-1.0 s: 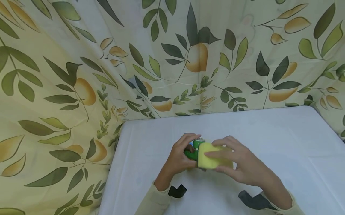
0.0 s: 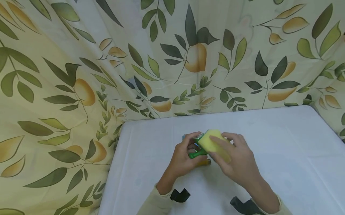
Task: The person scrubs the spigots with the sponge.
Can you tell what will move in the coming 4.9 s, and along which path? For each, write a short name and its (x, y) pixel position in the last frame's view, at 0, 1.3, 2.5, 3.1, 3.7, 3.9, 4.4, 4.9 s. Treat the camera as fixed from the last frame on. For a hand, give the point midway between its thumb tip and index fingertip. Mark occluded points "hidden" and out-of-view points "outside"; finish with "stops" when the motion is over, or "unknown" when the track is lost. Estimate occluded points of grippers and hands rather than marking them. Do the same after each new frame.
green spigot: (198, 150) (203, 152) (199, 160) (197, 137) (196, 146) (196, 147) (196, 144) (195, 142)
yellow sponge: (215, 146) (216, 142) (208, 149) (205, 156) (211, 147) (213, 148) (210, 152) (214, 148)
left hand: (209, 145) (203, 149) (204, 148) (201, 144) (199, 143) (200, 144) (200, 142) (197, 139)
right hand: (216, 145) (216, 145) (212, 148) (209, 154) (211, 150) (214, 149) (214, 153) (215, 148)

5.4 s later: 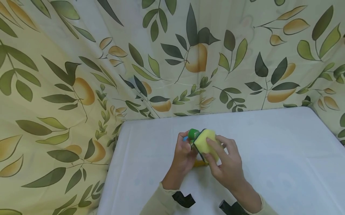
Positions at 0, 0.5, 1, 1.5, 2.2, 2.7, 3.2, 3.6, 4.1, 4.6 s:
green spigot: (193, 137) (193, 140) (195, 140) (197, 141) (201, 153) (202, 151) (201, 153) (202, 153) (202, 155) (201, 155)
yellow sponge: (208, 145) (210, 145) (222, 137) (220, 140) (213, 146) (217, 140) (214, 143) (215, 140) (214, 143) (213, 145)
left hand: (197, 138) (194, 138) (193, 138) (195, 136) (204, 144) (207, 148) (212, 155) (213, 156) (211, 152) (208, 148)
right hand: (211, 148) (215, 144) (223, 139) (221, 143) (218, 144) (219, 142) (216, 143) stops

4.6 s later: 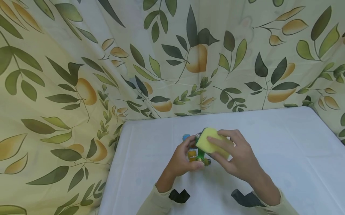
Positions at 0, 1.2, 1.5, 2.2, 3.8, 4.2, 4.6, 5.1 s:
green spigot: (201, 154) (198, 143) (205, 157) (205, 152) (194, 139) (192, 140) (197, 141) (201, 143)
yellow sponge: (213, 143) (217, 141) (212, 142) (217, 136) hidden hidden (218, 137) (218, 134)
left hand: (208, 147) (203, 141) (205, 139) (206, 144) (197, 137) (200, 138) (203, 141) (208, 146)

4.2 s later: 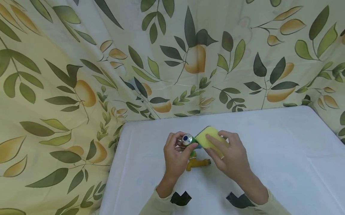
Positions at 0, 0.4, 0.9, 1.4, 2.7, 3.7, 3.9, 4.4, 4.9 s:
green spigot: (191, 140) (196, 141) (200, 144) (199, 145) (197, 140) (194, 140) (189, 141) (195, 142) (194, 140)
yellow sponge: hidden (217, 137) (217, 135) (209, 133) (213, 134) (219, 133) (212, 142) (222, 133) (220, 136)
left hand: (199, 139) (202, 142) (207, 147) (209, 147) (209, 147) (197, 140) (196, 139) (198, 143) (195, 137)

